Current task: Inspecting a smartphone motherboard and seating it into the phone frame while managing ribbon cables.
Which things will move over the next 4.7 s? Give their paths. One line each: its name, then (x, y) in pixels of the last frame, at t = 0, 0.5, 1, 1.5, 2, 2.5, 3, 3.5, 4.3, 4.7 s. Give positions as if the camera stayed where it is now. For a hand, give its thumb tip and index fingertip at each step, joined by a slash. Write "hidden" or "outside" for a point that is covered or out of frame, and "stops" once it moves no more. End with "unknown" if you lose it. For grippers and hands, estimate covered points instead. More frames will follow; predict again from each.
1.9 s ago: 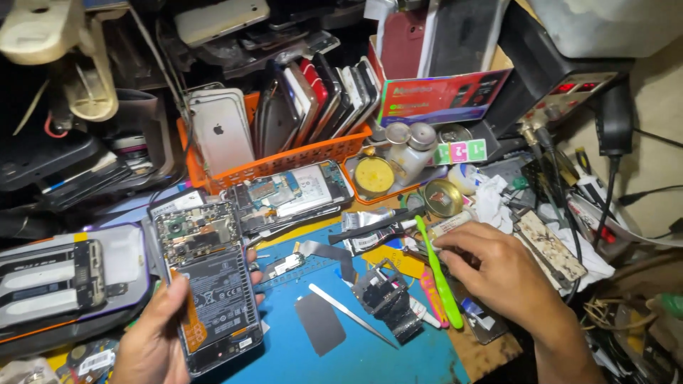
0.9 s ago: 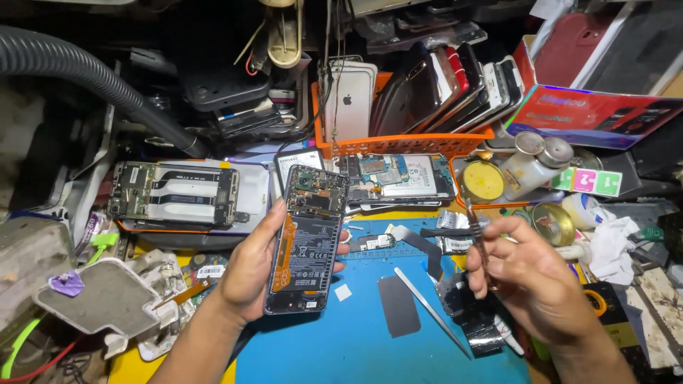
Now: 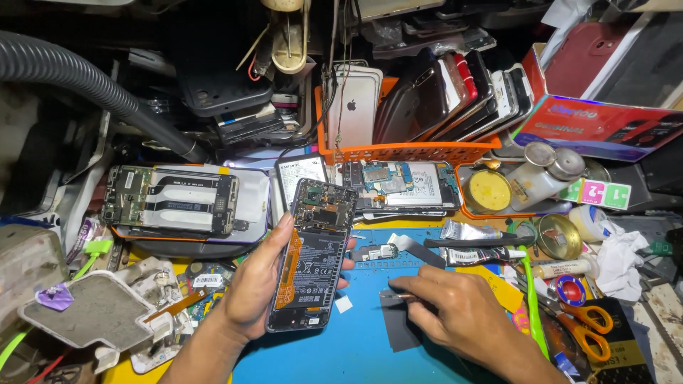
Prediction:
opened smartphone with exposed battery and motherboard: (312, 255) (315, 258) (317, 258) (319, 260) (321, 261) (321, 262) (329, 272) (355, 303) (360, 306) (365, 296)
small dark precision screwdriver: (422, 302) (443, 266) (444, 292) (442, 294) (444, 288) (441, 275) (451, 274) (422, 284) (425, 285) (426, 289)
left hand: (289, 216)/(344, 226) (292, 219)/(346, 230) (295, 221)/(348, 232) (300, 224)/(348, 229) (301, 225)/(350, 235) (302, 225)/(350, 231) (314, 236)/(362, 255) (358, 277)/(371, 247) (366, 283)/(380, 244) (373, 296)/(383, 239)
right hand: (411, 299)/(394, 283) (429, 271)/(417, 248) (427, 290)/(423, 281) (424, 294)/(418, 285) (427, 288)/(422, 279) (423, 273)/(421, 262) (427, 274)/(425, 260) (409, 281)/(409, 271) (407, 280)/(406, 268) (414, 293)/(411, 277)

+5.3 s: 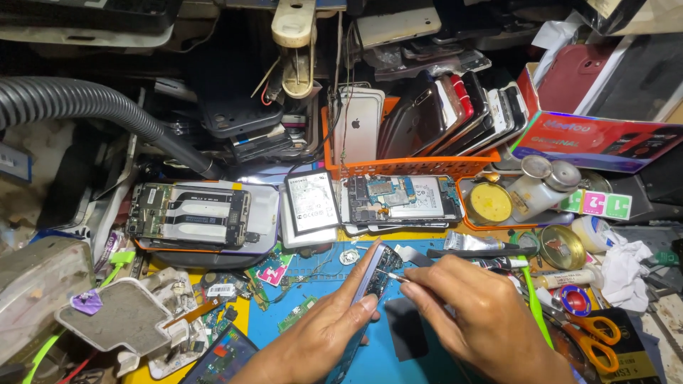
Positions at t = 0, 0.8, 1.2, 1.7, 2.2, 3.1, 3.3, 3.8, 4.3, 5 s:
small dark precision screwdriver: (427, 290) (424, 288) (422, 288) (427, 289) (429, 286) (430, 288) (419, 280) (419, 285) (411, 282) (420, 285)
left hand: (374, 298)/(381, 243) (375, 297)/(381, 243) (376, 296)/(379, 239) (375, 296)/(379, 240) (375, 299)/(379, 241) (374, 301)/(379, 240) (377, 307)/(378, 241) stops
right hand: (410, 292)/(408, 282) (403, 298)/(402, 270) (407, 294)/(404, 274) (408, 299)/(407, 272) (414, 294)/(413, 276) (412, 287)/(415, 278) (420, 287)/(419, 270) (400, 289)/(408, 271) (404, 281)/(417, 277) (405, 283)/(413, 276)

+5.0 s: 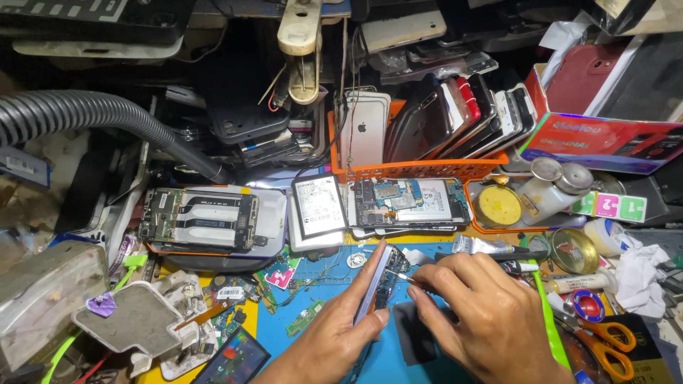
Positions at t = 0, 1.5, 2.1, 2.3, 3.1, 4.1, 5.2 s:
opened smartphone with exposed battery and motherboard: (370, 305) (358, 358) (359, 359) (359, 359) (353, 359) (372, 351) (360, 354)
small dark precision screwdriver: (427, 288) (414, 266) (359, 268) (340, 269) (350, 259) (430, 263) (380, 250)
small round metal component with thin wire: hidden hidden hidden hidden (334, 271) (388, 260) (347, 260)
left hand: (384, 312)/(386, 241) (370, 354)/(384, 317) (371, 359)/(378, 329) (372, 360)/(366, 334) (369, 357)/(384, 324) (376, 354)/(383, 310) (328, 273)/(337, 244)
right hand: (412, 287)/(420, 279) (400, 270)/(394, 261) (335, 270)/(320, 259) (333, 276)/(344, 271) (340, 279)/(338, 265) (389, 274)/(388, 249) (358, 259)/(343, 250)

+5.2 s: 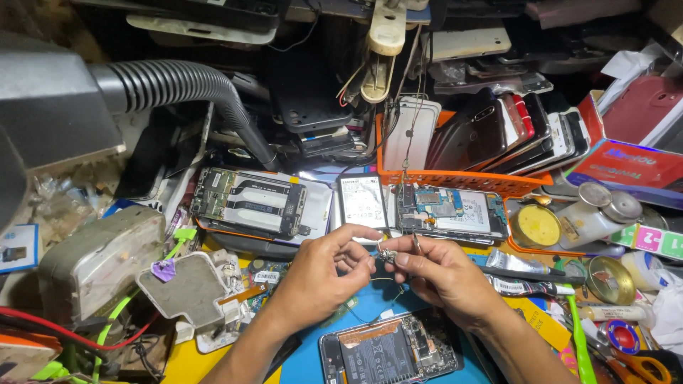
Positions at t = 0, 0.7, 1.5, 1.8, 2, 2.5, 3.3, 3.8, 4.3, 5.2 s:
small dark precision screwdriver: (419, 251) (424, 254) (428, 258) (430, 259) (425, 264) (425, 264) (427, 260) (433, 267) (442, 280) (441, 286)
small round metal component with thin wire: (387, 256) (388, 256) (385, 259) (387, 262) (387, 262) (386, 263) (387, 255) (395, 269) (398, 275) (400, 272)
left hand: (371, 266)/(382, 239) (379, 260)/(382, 252) (378, 256)/(384, 250) (379, 259)/(387, 252) (380, 261)/(387, 255) (379, 261)/(387, 253) (383, 260)/(385, 249) (390, 277)/(395, 263) (391, 276)/(391, 261) (390, 274)/(390, 259)
right hand: (397, 257)/(381, 247) (397, 263)/(392, 247) (393, 265)/(391, 256) (396, 265)/(390, 261) (396, 269)/(393, 264) (396, 267)/(394, 266) (394, 267)/(394, 257) (402, 275)/(401, 275) (415, 281)/(410, 257) (416, 279)/(408, 271)

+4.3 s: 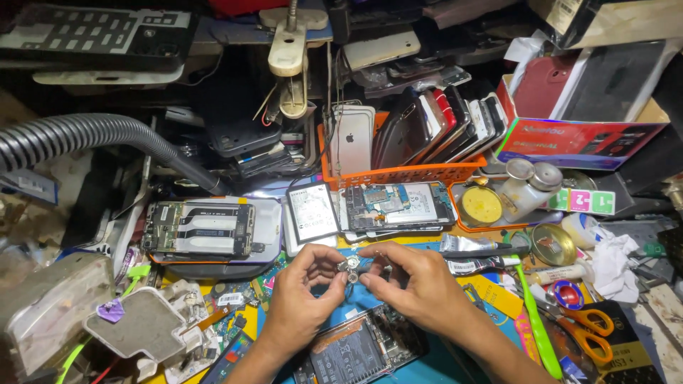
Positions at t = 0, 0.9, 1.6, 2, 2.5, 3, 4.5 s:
small dark precision screwdriver: (393, 273) (390, 279) (387, 283) (387, 282) (390, 279) (380, 288) (384, 287)
right hand: (367, 278)/(361, 256) (366, 276)/(360, 270) (360, 278)/(358, 273) (361, 280)/(360, 272) (364, 275)/(360, 265) (364, 282)/(367, 283) (359, 284)/(359, 275)

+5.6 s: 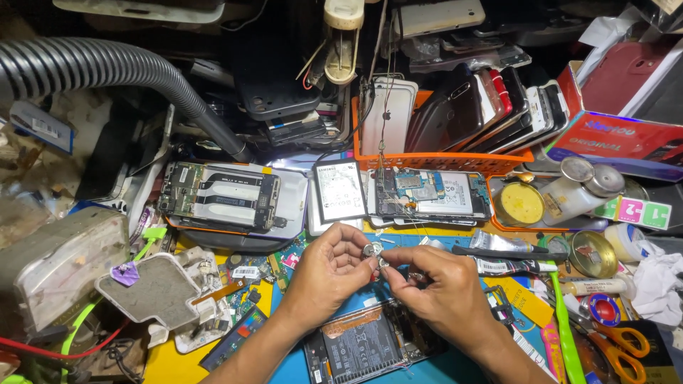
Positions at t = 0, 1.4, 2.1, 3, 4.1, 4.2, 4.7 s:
small dark precision screwdriver: (414, 276) (407, 274) (409, 278) (434, 264) (408, 262) (406, 259) (430, 252)
small round metal component with thin wire: (378, 260) (366, 257) (373, 261) (351, 239) (368, 246) (370, 246) (374, 247)
left hand: (377, 264)/(365, 251) (370, 265)/(366, 246) (373, 269)/(372, 249) (357, 247)/(357, 233) (357, 244)/(355, 197) (359, 247)/(359, 197) (356, 257)/(370, 206)
right hand: (386, 272)/(384, 257) (379, 268)/(377, 257) (389, 267)/(386, 262) (422, 272)/(417, 267) (383, 254)/(382, 240) (381, 257)/(376, 235) (392, 246)/(388, 237)

